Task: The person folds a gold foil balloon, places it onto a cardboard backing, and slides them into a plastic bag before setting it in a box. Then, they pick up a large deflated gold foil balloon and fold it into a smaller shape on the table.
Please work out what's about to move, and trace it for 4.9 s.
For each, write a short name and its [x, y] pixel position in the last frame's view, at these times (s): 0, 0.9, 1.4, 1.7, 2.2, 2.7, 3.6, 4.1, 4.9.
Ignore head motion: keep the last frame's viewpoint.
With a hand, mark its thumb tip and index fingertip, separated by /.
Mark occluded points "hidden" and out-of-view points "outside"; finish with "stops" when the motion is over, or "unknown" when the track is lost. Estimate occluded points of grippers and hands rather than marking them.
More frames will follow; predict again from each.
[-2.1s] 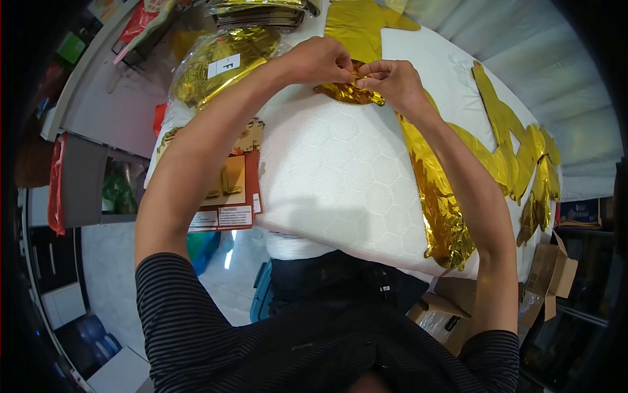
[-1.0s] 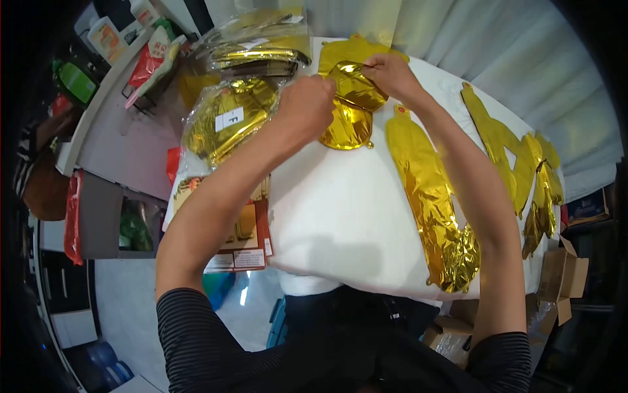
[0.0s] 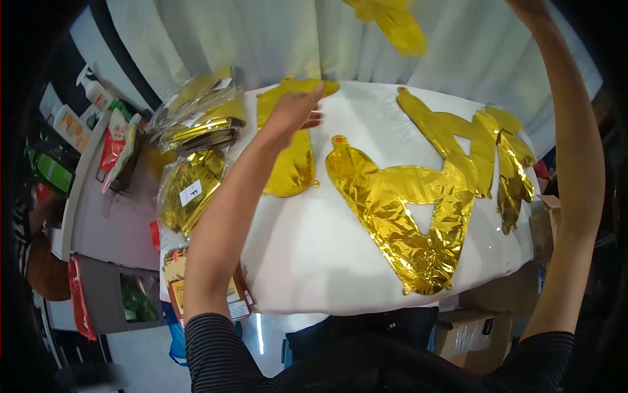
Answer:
gold foil letter F balloon: [392, 22] [412, 214] [409, 218] [411, 216] [404, 205] [403, 209] [398, 210] stops
gold foil letter L balloon: [512, 167] [512, 167] [512, 167] [512, 167] [512, 167] [512, 167] [512, 167] [505, 183] [504, 191]
left hand: [322, 82]/[316, 101] [407, 155]/[404, 159] [400, 151]/[395, 155] [401, 148]/[394, 151] [386, 141]/[377, 131] [381, 148]/[378, 134] [450, 189]/[450, 163] [488, 206]/[492, 198] [503, 201]/[503, 188]

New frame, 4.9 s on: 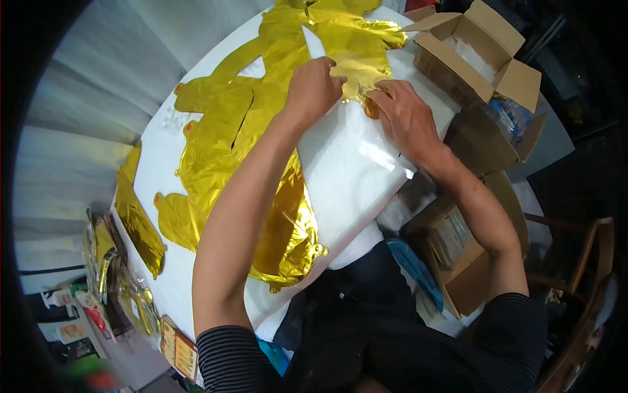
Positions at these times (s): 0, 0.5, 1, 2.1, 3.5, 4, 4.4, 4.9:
gold foil letter L balloon: [361, 59] [354, 57] [340, 35] [304, 35] outside [99, 76] [109, 91] [109, 105]
gold foil letter L balloon: hidden [367, 34] [367, 37] [337, 40] outside outside outside [289, 35]
left hand: [341, 81]/[332, 67] [338, 41]/[325, 47] outside/[318, 2] outside/[291, 0] outside [64, 112]/[68, 111] [59, 115]/[65, 109] [56, 137]/[62, 125]
right hand: [381, 110]/[374, 90] [374, 112]/[381, 86] [378, 110]/[381, 89] [324, 21]/[337, 40] outside unknown

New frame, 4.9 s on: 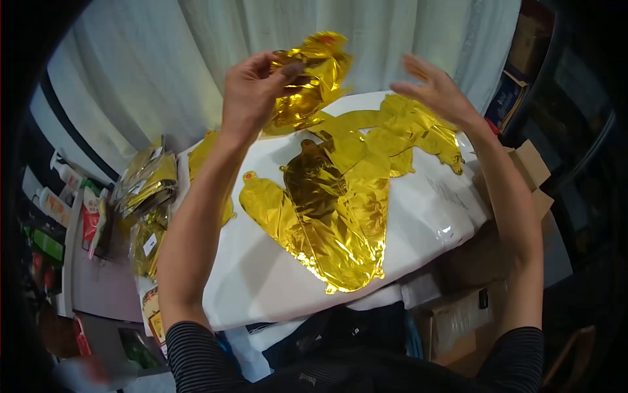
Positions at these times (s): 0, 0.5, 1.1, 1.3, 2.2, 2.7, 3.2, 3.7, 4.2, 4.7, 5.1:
gold foil letter L balloon: [306, 84] [353, 88] [347, 105] [343, 101] [343, 167] [338, 205] [351, 173] [339, 211] [339, 214] stops
left hand: [295, 63]/[299, 62] [309, 118]/[312, 105] [298, 112]/[288, 111] [302, 108]/[294, 100] [274, 123]/[277, 116] [285, 149]/[281, 142] [291, 90]/[289, 60] [294, 153]/[292, 141] unknown
right hand: [392, 90]/[406, 56] [368, 36]/[373, 52] [375, 54]/[377, 60] [390, 61]/[390, 61] [381, 231]/[373, 226] [358, 268]/[350, 265] [362, 259]/[357, 255] [360, 272]/[350, 266] unknown

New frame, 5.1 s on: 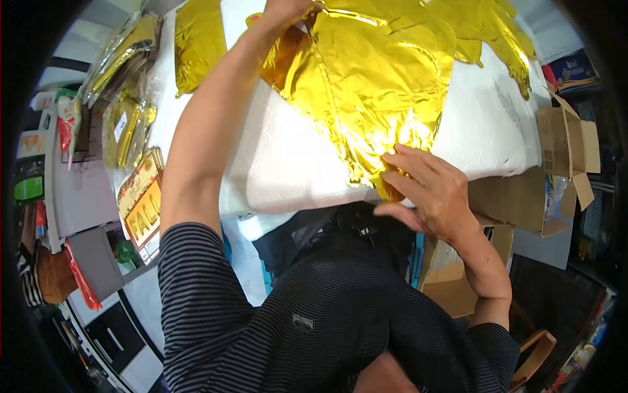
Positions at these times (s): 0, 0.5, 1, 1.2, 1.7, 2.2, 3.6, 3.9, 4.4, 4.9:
gold foil letter A balloon: [306, 84] [306, 84] [306, 84] [306, 84] [313, 75] [317, 76] [365, 73] [352, 76] [357, 87] [366, 89]
gold foil letter L balloon: [375, 84] [374, 68] [375, 65] [375, 66] [375, 66] [375, 66] [387, 76] [385, 77] [388, 91] [389, 95]
left hand: [317, 2]/outside [321, 8]/outside outside [251, 30]/[232, 32] [265, 42]/[252, 49] [276, 32]/[263, 24] [332, 76]/[325, 40] [334, 79]/[324, 40] [340, 86]/[324, 40] [342, 86]/[324, 38]
right hand: [392, 198]/[394, 176] [355, 113]/[355, 93] [350, 110]/[348, 89] [350, 110]/[350, 91] [352, 114]/[351, 95] [352, 113]/[351, 96] [356, 109]/[350, 93] [364, 117]/[354, 103] [386, 190]/[365, 178] [370, 151]/[350, 134]

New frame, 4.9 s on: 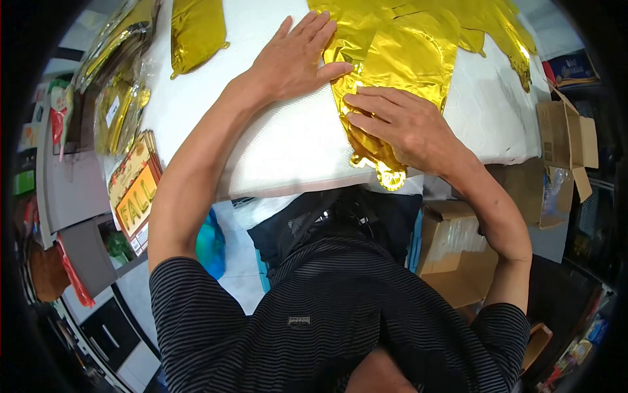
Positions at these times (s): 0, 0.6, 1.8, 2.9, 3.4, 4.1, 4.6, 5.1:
gold foil letter A balloon: [373, 69] [393, 47] [395, 54] [373, 47] [388, 67] [377, 63] stops
gold foil letter L balloon: [392, 79] [393, 64] [396, 71] [385, 71] [390, 83] [373, 85] stops
left hand: [346, 67]/[328, 20] [361, 51]/[352, 13] [361, 54]/[355, 16] [363, 51]/[354, 15] [361, 52]/[355, 17] [359, 56]/[362, 22] [361, 54]/[365, 17] [362, 54]/[364, 18]
right hand: [375, 132]/[356, 114] [376, 130]/[358, 116] outside/[443, 10] outside [441, 49]/[447, 36] [374, 36]/[381, 38] [379, 14]/outside outside

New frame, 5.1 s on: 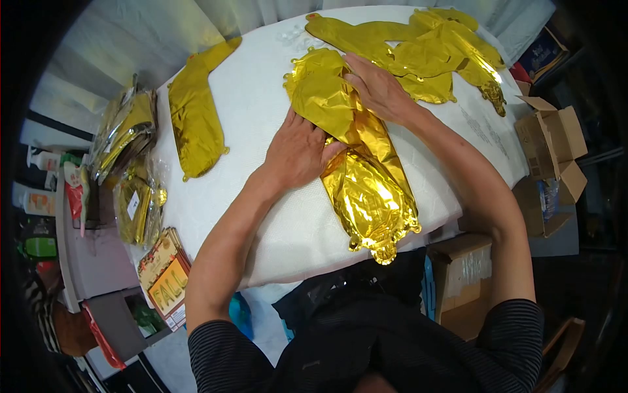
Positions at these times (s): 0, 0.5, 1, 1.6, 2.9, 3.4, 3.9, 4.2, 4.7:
left hand: [343, 144]/[338, 106] [343, 144]/[339, 107] [343, 145]/[339, 108] [340, 146]/[337, 109] [323, 141]/[314, 111] [335, 150]/[332, 119] [341, 156]/[333, 115] stops
right hand: [350, 77]/[343, 57] [340, 72]/[335, 61] [346, 73]/[335, 56] [355, 133]/[346, 108] [339, 133]/[337, 105] [342, 130]/[337, 104] [348, 119]/[332, 94] [351, 122]/[329, 95] [349, 119]/[327, 96]

